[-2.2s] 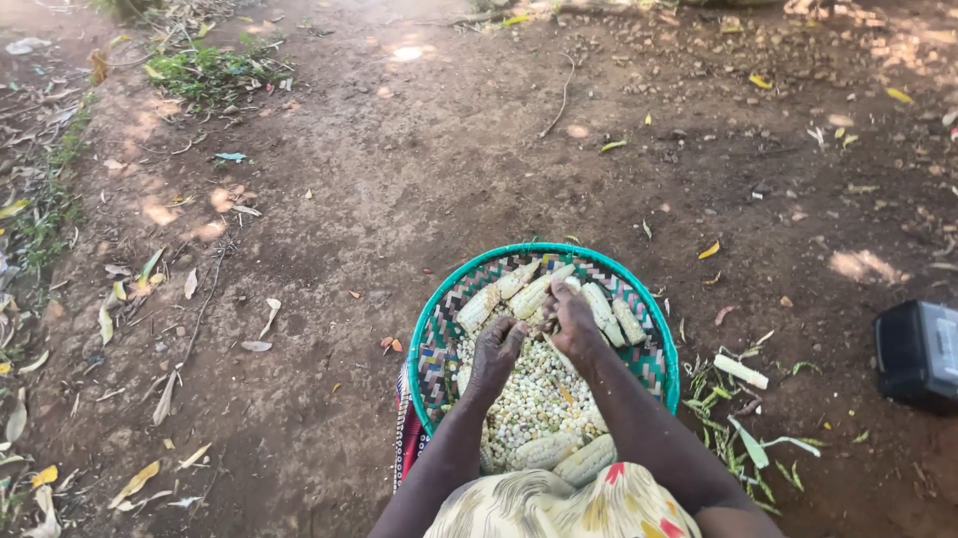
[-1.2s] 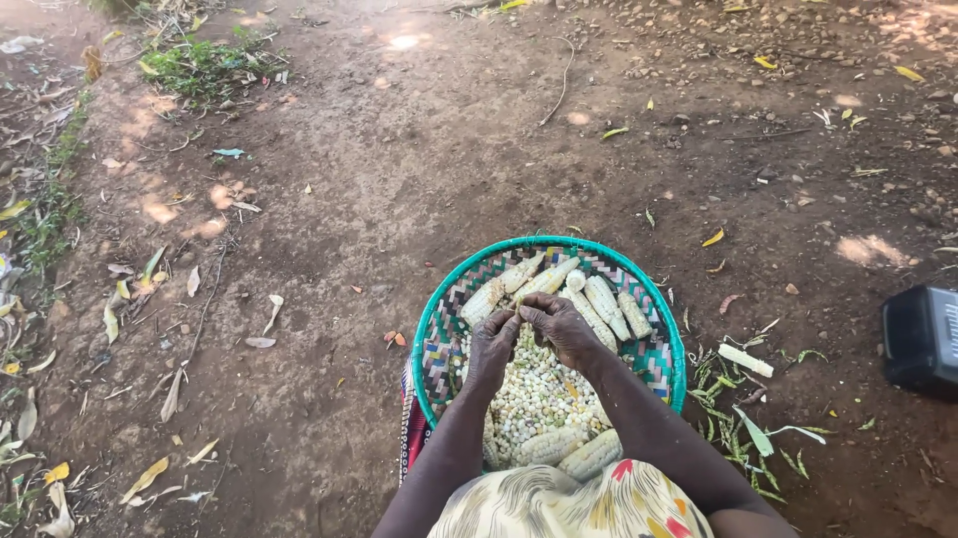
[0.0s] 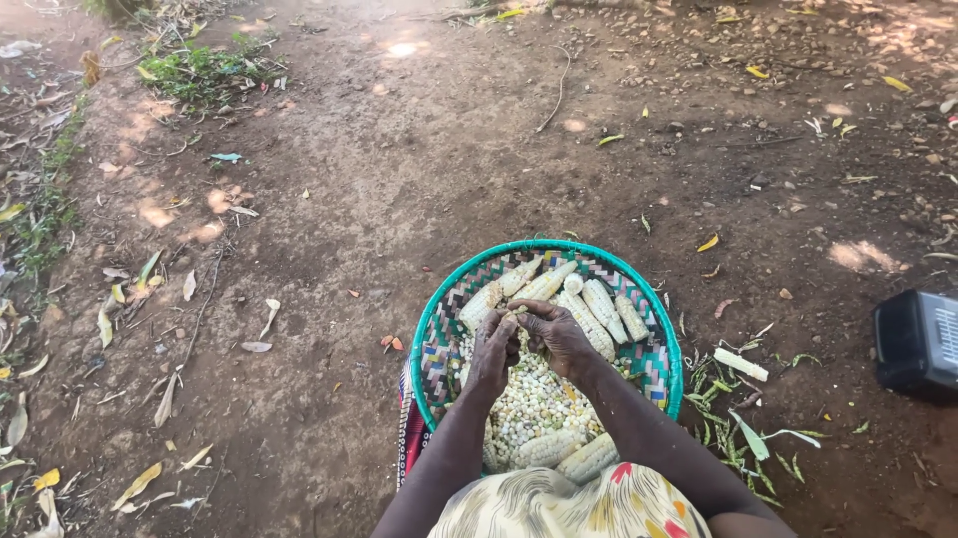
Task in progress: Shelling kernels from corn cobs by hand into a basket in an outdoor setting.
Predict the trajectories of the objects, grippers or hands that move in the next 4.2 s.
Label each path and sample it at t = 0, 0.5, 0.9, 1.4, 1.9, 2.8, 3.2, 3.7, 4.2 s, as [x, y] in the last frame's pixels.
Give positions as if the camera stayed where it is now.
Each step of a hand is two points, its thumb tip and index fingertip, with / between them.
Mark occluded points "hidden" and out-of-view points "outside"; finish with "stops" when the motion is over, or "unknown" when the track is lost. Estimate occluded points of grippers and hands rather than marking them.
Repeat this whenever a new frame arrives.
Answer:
small corn cob piece: [512, 317] [511, 322] [519, 314] [524, 320] [498, 299] [539, 311] [520, 318] [528, 314] [525, 322]
left hand: [513, 318]/[519, 317] [505, 322]/[504, 318] [512, 327]/[521, 326] [521, 317]/[526, 330] [495, 305]/[508, 316] [523, 321]/[527, 330] [512, 313]/[516, 326] [514, 317]/[520, 322] [522, 330]/[527, 334]
right hand: [517, 316]/[511, 305] [511, 320]/[501, 310] [526, 302]/[515, 295] [520, 319]/[520, 323] [545, 322]/[541, 318] [552, 285]/[548, 298] [519, 324]/[517, 314] [528, 315]/[530, 313] [529, 311]/[526, 315]

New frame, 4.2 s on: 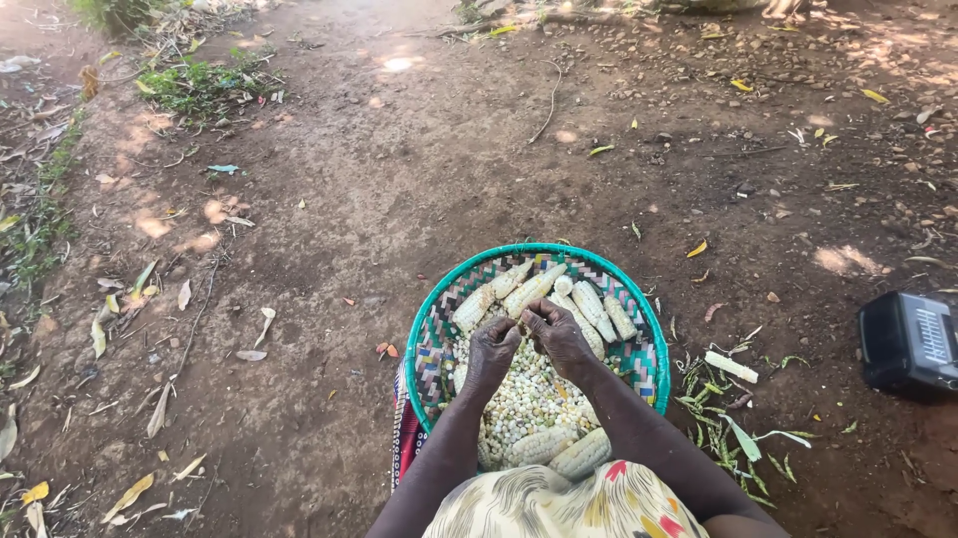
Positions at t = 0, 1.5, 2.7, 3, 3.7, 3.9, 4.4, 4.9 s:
small corn cob piece: [521, 321] [521, 326] [544, 325] [531, 321] [524, 325] stops
left hand: [517, 330]/[523, 334] [521, 325]/[526, 334] [541, 335]/[540, 342] [516, 321]/[524, 331] [525, 333]/[528, 338] [524, 332]/[529, 338] [511, 326]/[506, 333] [508, 318]/[508, 327]
right hand: [524, 311]/[522, 315] [527, 316]/[523, 315] [570, 287]/[549, 298] [547, 297]/[533, 295] [526, 317]/[529, 323] [528, 316]/[528, 320] [525, 331]/[519, 322] [533, 317]/[525, 313]

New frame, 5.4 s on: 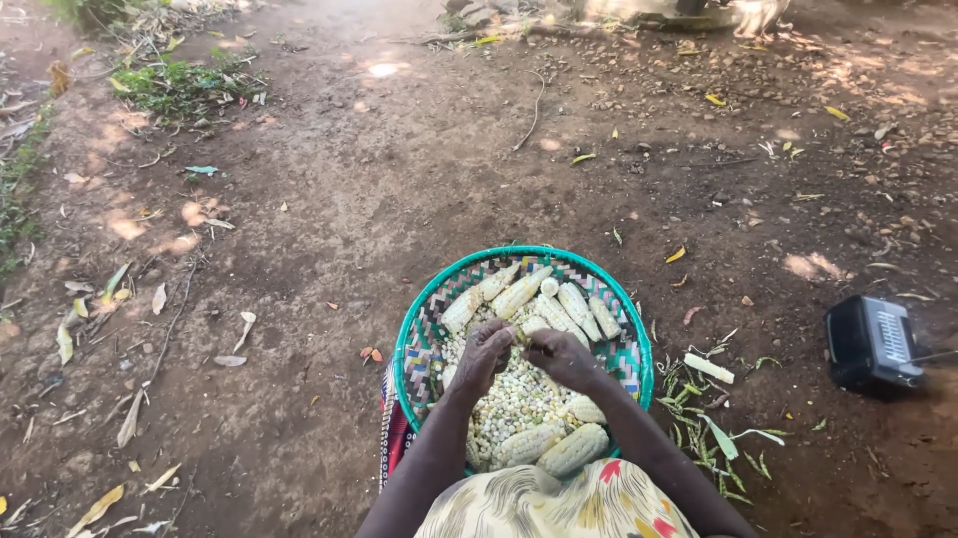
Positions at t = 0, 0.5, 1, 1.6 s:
small corn cob piece: [518, 335] [673, 243] [533, 311] [514, 322]
right hand: [526, 357]/[527, 358] [711, 245]/[679, 217] [552, 280]/[540, 278] [518, 311]/[511, 312]

